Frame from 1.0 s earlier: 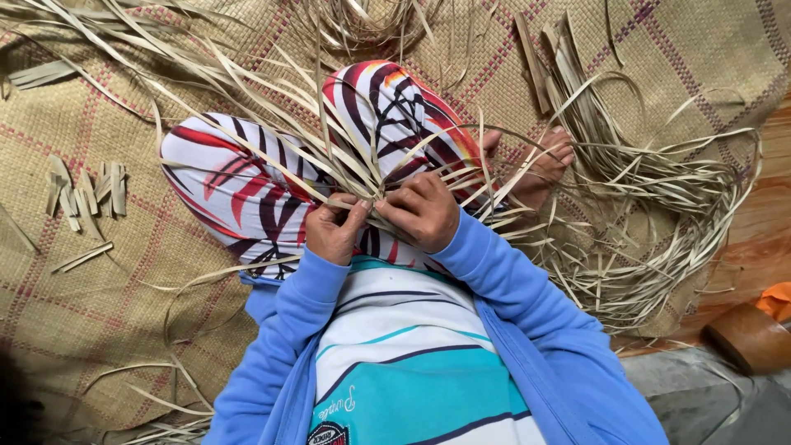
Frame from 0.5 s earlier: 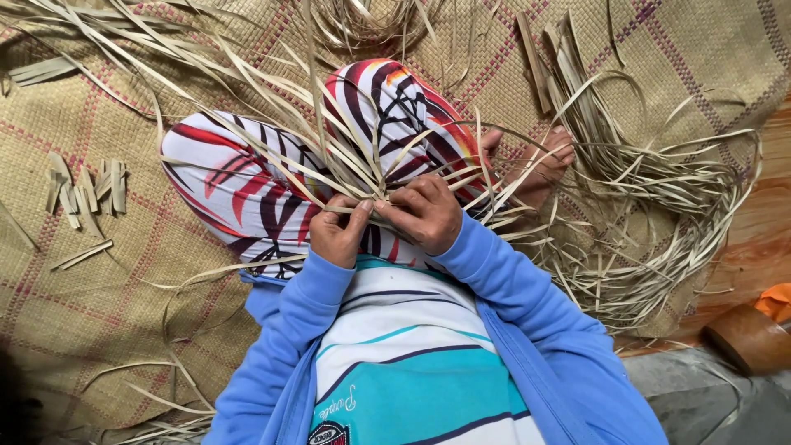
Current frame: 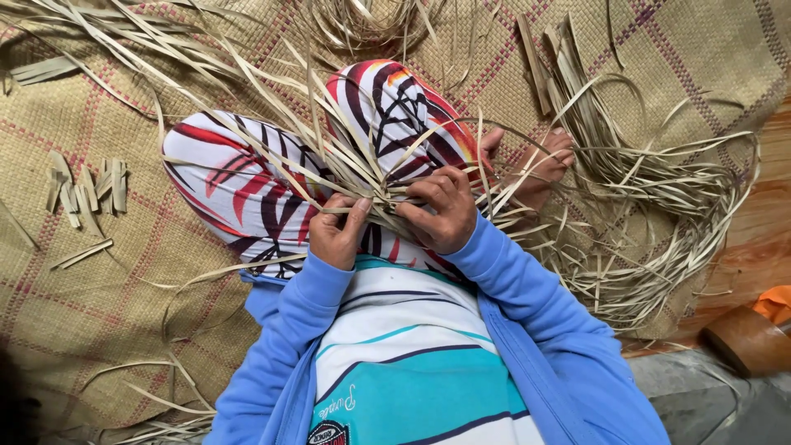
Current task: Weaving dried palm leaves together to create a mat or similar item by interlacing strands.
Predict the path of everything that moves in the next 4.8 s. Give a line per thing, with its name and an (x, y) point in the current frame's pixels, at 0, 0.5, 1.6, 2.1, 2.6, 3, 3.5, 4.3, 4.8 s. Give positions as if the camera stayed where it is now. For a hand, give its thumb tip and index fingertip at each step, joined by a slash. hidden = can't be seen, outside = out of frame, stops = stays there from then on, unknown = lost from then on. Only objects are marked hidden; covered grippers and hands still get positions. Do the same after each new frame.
partly woven bunch of palm leaf strips: (381, 199) (350, 216) (376, 195) stops
single thin palm leaf strip: hidden hidden hidden hidden hidden hidden (393, 30) (402, 46) (434, 87)
left hand: (369, 200)/(369, 210) (366, 195)/(362, 191) (223, 201)/(213, 188) (218, 205)/(211, 193) (241, 203)/(234, 192) (242, 206)/(238, 195) (274, 218)/(273, 208) (330, 148)/(337, 136) (401, 71)/(406, 64)
right hand: (396, 211)/(397, 206) (389, 227)/(391, 208) (428, 42)/(433, 37) (421, 64)/(418, 61) (408, 12)/(414, 0) (440, 14)/outside (386, 57)/(386, 45) (415, 50)/(414, 43) (440, 98)/(443, 99)

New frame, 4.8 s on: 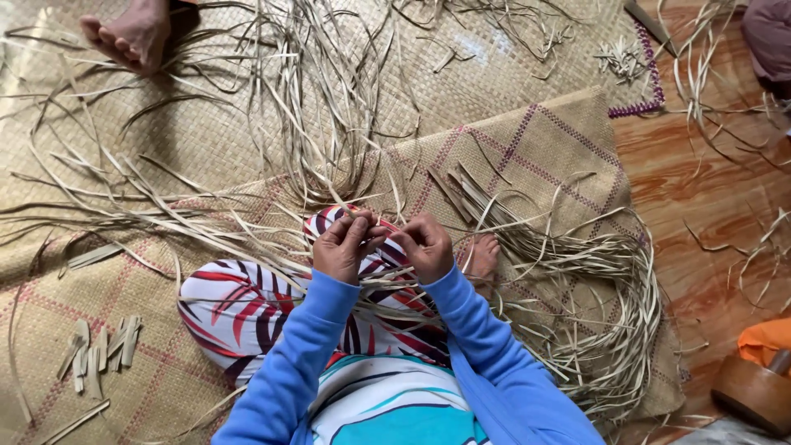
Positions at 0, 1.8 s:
right hand: (392, 232)/(395, 233) (411, 266)/(341, 268)

